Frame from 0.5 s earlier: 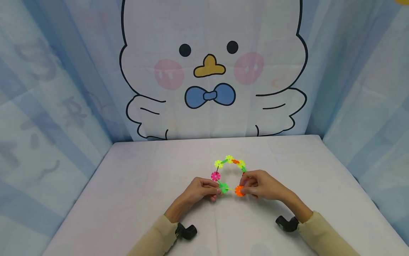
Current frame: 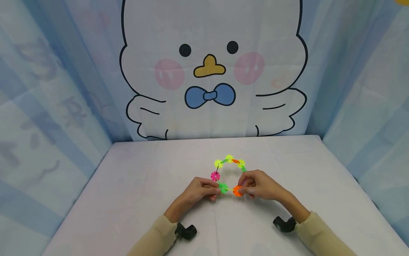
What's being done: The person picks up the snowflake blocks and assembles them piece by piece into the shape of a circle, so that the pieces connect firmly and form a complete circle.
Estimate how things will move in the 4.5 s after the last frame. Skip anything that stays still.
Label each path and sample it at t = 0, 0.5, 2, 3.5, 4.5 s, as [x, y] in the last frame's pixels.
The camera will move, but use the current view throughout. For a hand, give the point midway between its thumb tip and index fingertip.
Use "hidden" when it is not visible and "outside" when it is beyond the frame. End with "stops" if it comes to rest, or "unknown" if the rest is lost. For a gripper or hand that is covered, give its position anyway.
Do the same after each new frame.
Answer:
orange snowflake block: [238, 191] [237, 191] [234, 187] [231, 188] [230, 187]
left hand: [221, 189] [221, 190] [222, 187] [231, 192] [230, 190]
right hand: [240, 189] [239, 190] [237, 186] [245, 176] [242, 178]

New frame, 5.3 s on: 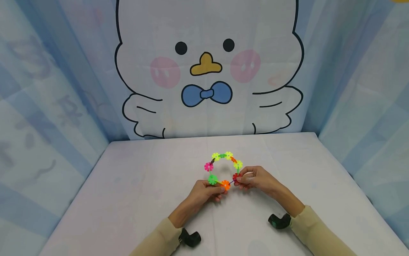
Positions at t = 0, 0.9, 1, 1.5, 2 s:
left hand: [226, 188] [226, 189] [226, 189] [226, 188] [212, 184]

